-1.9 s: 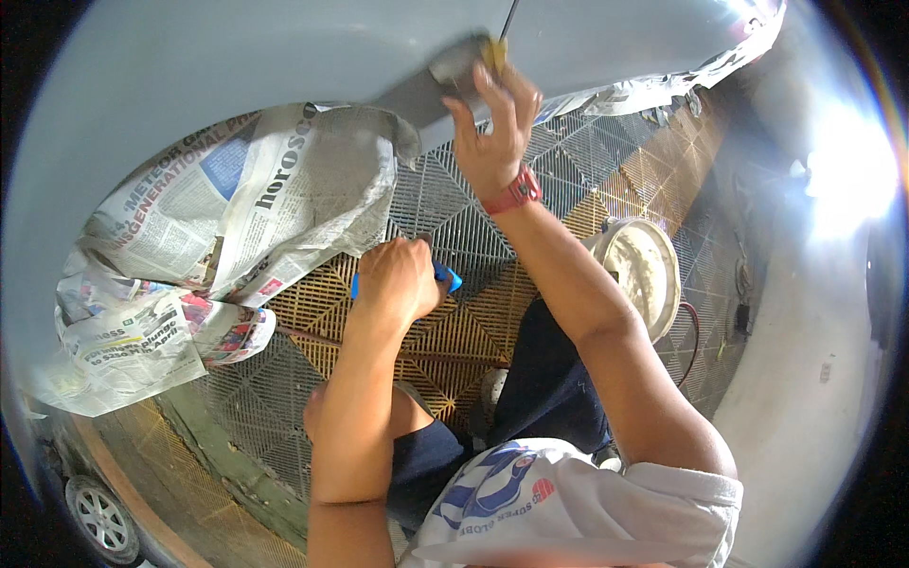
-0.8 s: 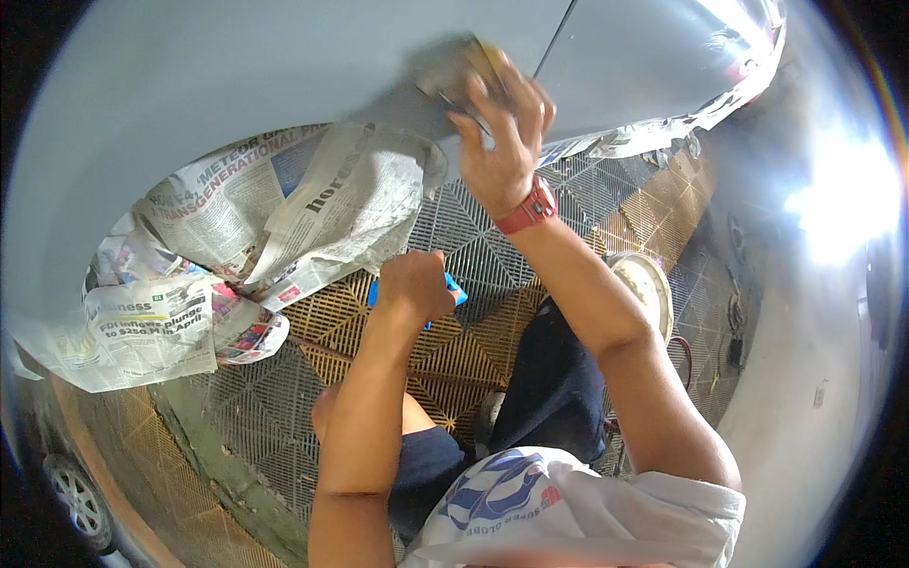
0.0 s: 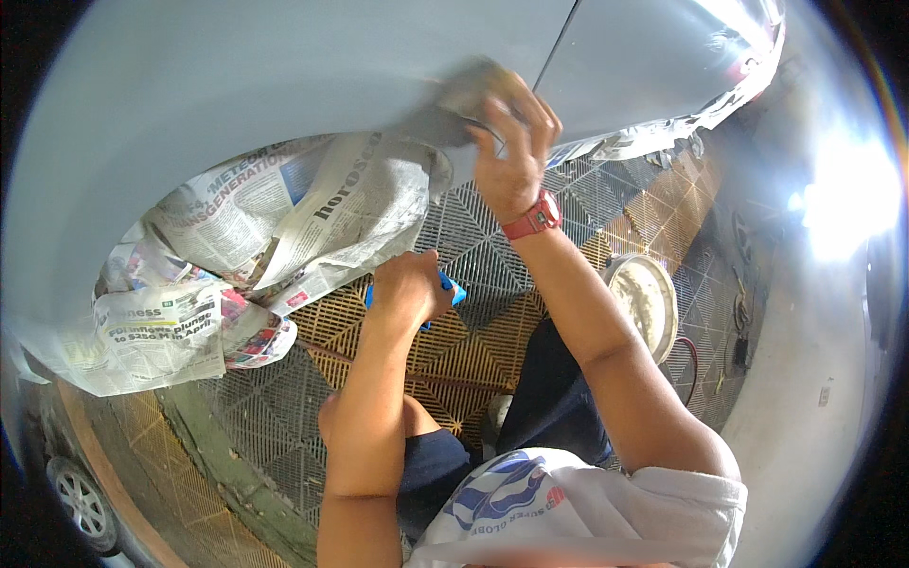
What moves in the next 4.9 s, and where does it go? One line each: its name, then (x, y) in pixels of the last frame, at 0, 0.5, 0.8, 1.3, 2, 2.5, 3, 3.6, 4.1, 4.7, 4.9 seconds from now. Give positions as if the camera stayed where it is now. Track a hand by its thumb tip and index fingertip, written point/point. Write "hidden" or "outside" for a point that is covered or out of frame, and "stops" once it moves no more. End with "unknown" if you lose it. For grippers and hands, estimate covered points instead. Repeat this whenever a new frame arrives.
blue cloth: (449, 290) (441, 291) (381, 247) outside (444, 186) (410, 204) (266, 13) (450, 168) (437, 99) (436, 203) (474, 273)
dark sandpaper sheet with yellow backing: (472, 91) (454, 74) (501, 167) (565, 186) (602, 199) (593, 194) (589, 193) (590, 196) (589, 194) (580, 198) (562, 203)
left hand: (453, 289)/(429, 263) (447, 284)/(424, 264) (371, 228)/(327, 193) (325, 11)/outside (483, 199)/(488, 175) (428, 244)/(328, 171) (284, 58)/outside (448, 193)/(474, 160) (460, 124)/(416, 74) (445, 225)/(446, 206) (478, 267)/(461, 254)
right hand: (471, 130)/(474, 101) (448, 116)/(461, 84) (485, 188)/(510, 163) (566, 183)/(575, 178) (616, 193)/(619, 194) (605, 189)/(606, 191) (603, 187)/(603, 189) (603, 189)/(604, 190) (602, 186)/(601, 189) (595, 189)/(593, 192) (583, 186)/(571, 188)

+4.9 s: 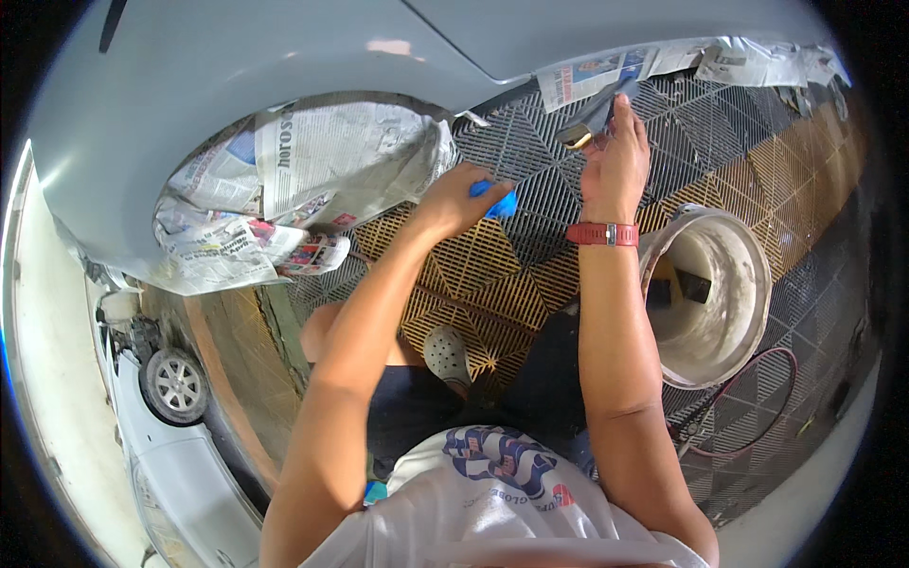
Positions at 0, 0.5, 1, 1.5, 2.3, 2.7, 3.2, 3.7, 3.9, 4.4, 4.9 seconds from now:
blue cloth: (496, 199) (449, 210) (458, 260) (453, 254) hidden hidden hidden hidden hidden hidden (473, 268)
dark sandpaper sheet with yellow backing: (594, 118) (469, 195) (489, 181) (481, 66) (445, 36) (414, 13) (425, 44) (324, 15) (402, 34) (327, 17) (278, 53)
left hand: (495, 193)/(486, 177) (456, 216)/(454, 163) (473, 245)/(467, 204) (461, 247)/(454, 200) (462, 260)/(447, 220) (472, 259)/(455, 211) (482, 260)/(471, 202) (483, 255)/(473, 207) (484, 256)/(475, 210) stops
right hand: (617, 94)/(611, 98) (478, 152)/(469, 176) (461, 192)/(488, 166) (464, 91)/(483, 66) (440, 70)/(433, 45) (420, 53)/(405, 27) (432, 62)/(408, 41) (357, 48)/(316, 30) (414, 54)/(380, 35) (359, 54)/(317, 37) (307, 56)/(253, 63)

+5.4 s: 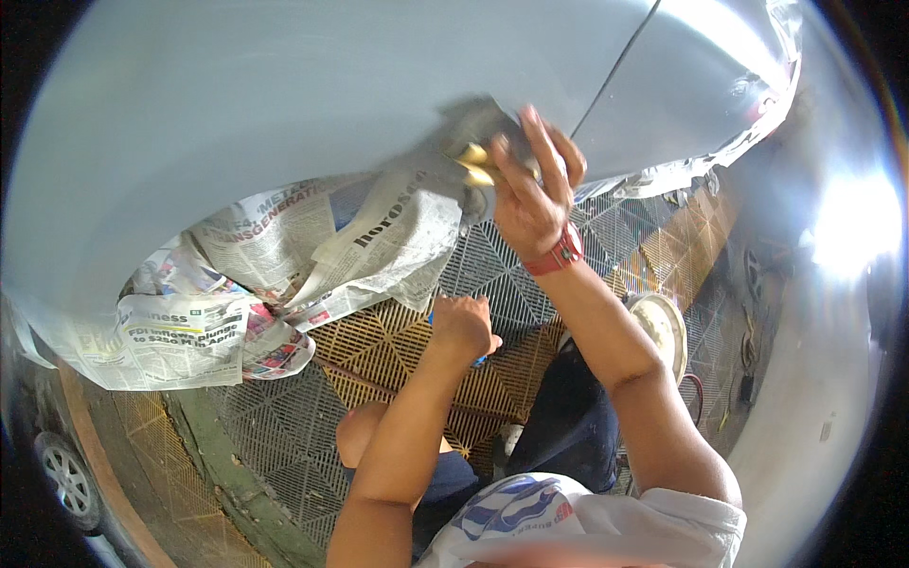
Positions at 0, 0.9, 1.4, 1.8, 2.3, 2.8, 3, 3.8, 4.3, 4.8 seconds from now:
blue cloth: (480, 358) (479, 362) (450, 320) (463, 321) (451, 325) (445, 328) (451, 328) (444, 320) (435, 317) (436, 319)
dark sandpaper sheet with yellow backing: (480, 139) (476, 105) (520, 144) (511, 113) (519, 72) (540, 67) (542, 144) (502, 63) (427, 107) (502, 166)
left hand: (496, 343)/(474, 315) (500, 346)/(478, 316) (506, 349)/(484, 320) (510, 334)/(500, 322) (496, 330)/(489, 322) (497, 339)/(485, 321) (502, 339)/(488, 319) (498, 339)/(485, 321) (502, 343)/(479, 314) (500, 345)/(476, 315)
right hand: (477, 161)/(471, 139) (481, 145)/(482, 120) (504, 164)/(509, 139) (504, 142)/(502, 103) (502, 131)/(513, 88) (518, 127)/(542, 83) (531, 168)/(538, 145) (499, 139)/(491, 104) (464, 147)/(448, 118) (508, 180)/(505, 162)

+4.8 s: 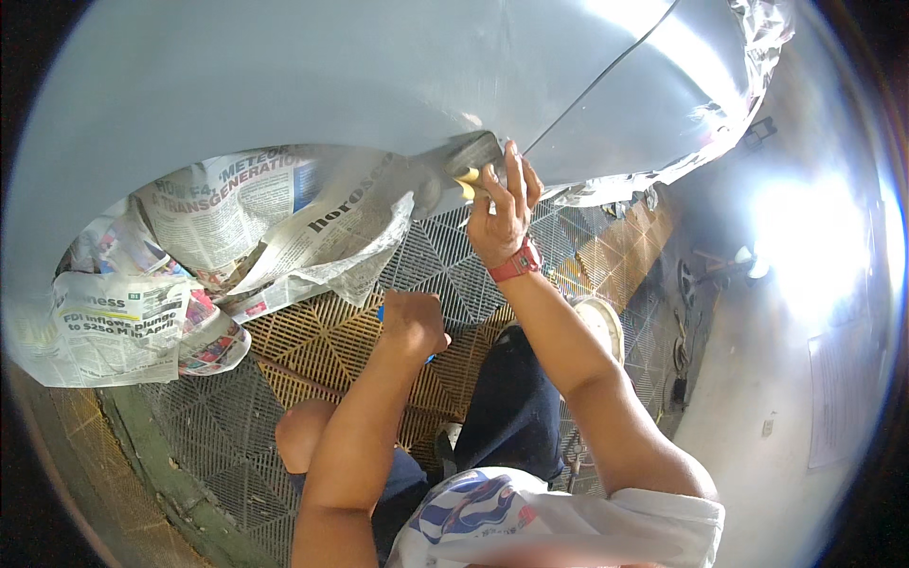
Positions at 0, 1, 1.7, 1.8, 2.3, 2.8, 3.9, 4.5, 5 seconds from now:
blue cloth: (382, 312) hidden hidden (92, 41) (440, 153) (474, 272) (450, 112) (434, 261) (420, 348)
dark sandpaper sheet with yellow backing: (473, 160) (528, 110) (513, 236) (520, 246) (569, 254) (605, 333) hidden hidden (576, 322)
right hand: (475, 175)/(478, 157) (504, 152)/(520, 132) (498, 254)/(518, 236) (511, 255)/(527, 238) (572, 255)/(576, 251) (622, 333)/(614, 321) (519, 339)/(515, 321) (516, 347)/(517, 334) (582, 328)/(580, 317)

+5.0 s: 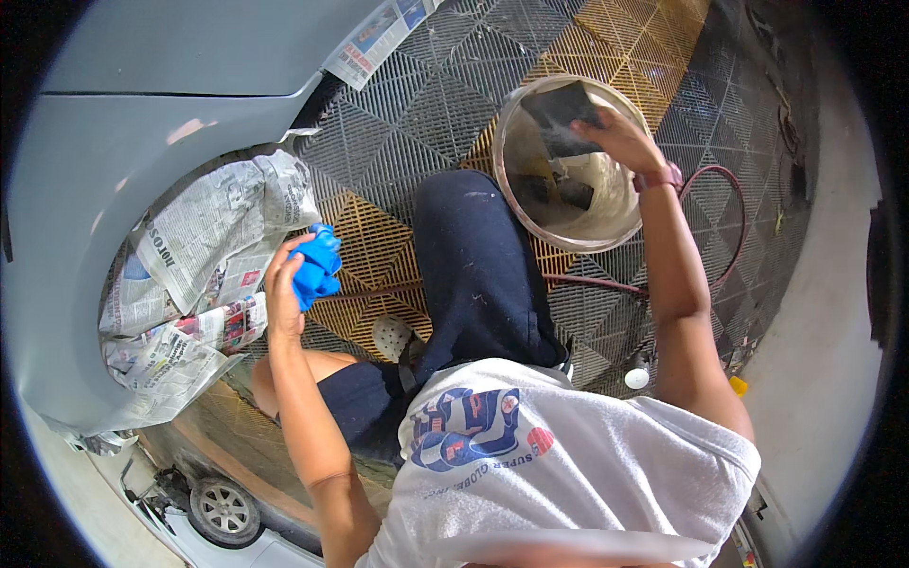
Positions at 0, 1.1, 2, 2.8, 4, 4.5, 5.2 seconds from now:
blue cloth: (315, 266) (279, 245) (327, 244) (331, 238) (317, 262) stops
dark sandpaper sheet with yellow backing: (562, 118) (287, 186) (322, 165) (307, 183) (323, 207) (192, 106) (162, 134)
left hand: (299, 253)/(311, 241) (270, 224)/(274, 223) (319, 224)/(322, 183) (319, 201)/(305, 184) (324, 217)/(308, 216) (338, 227)/(318, 219) (329, 228)/(312, 215)
right hand: (567, 126)/(572, 107) (356, 127)/(345, 126) (352, 134)/(333, 140) (309, 188)/(305, 162) (323, 214)/(318, 192) (221, 127)/(188, 116) (187, 139)/(145, 156)

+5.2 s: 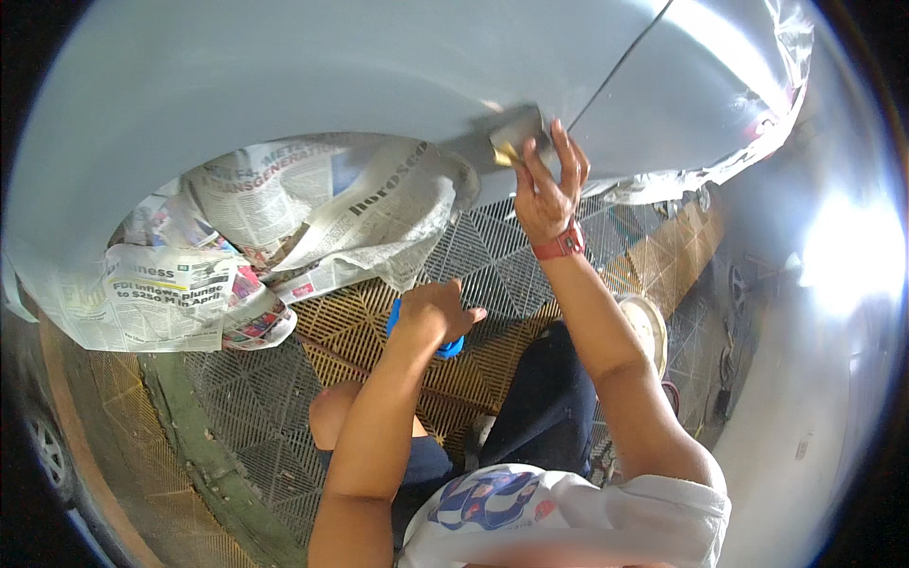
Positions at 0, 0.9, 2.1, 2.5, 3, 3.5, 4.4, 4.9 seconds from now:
blue cloth: (423, 329) (384, 318) (388, 322) (391, 322) (388, 319) (384, 319) (397, 323) (384, 326)
dark sandpaper sheet with yellow backing: (520, 136) (289, 50) (545, 113) (566, 100) (529, 140) (534, 149) (541, 163) hidden
right hand: (503, 157)/(508, 131) (403, 92)/(314, 70) (516, 141)/(530, 114) (534, 131)/(553, 109) (518, 158)/(520, 141) (495, 108)/(502, 75) (525, 172)/(537, 155) (510, 128)/(527, 101)

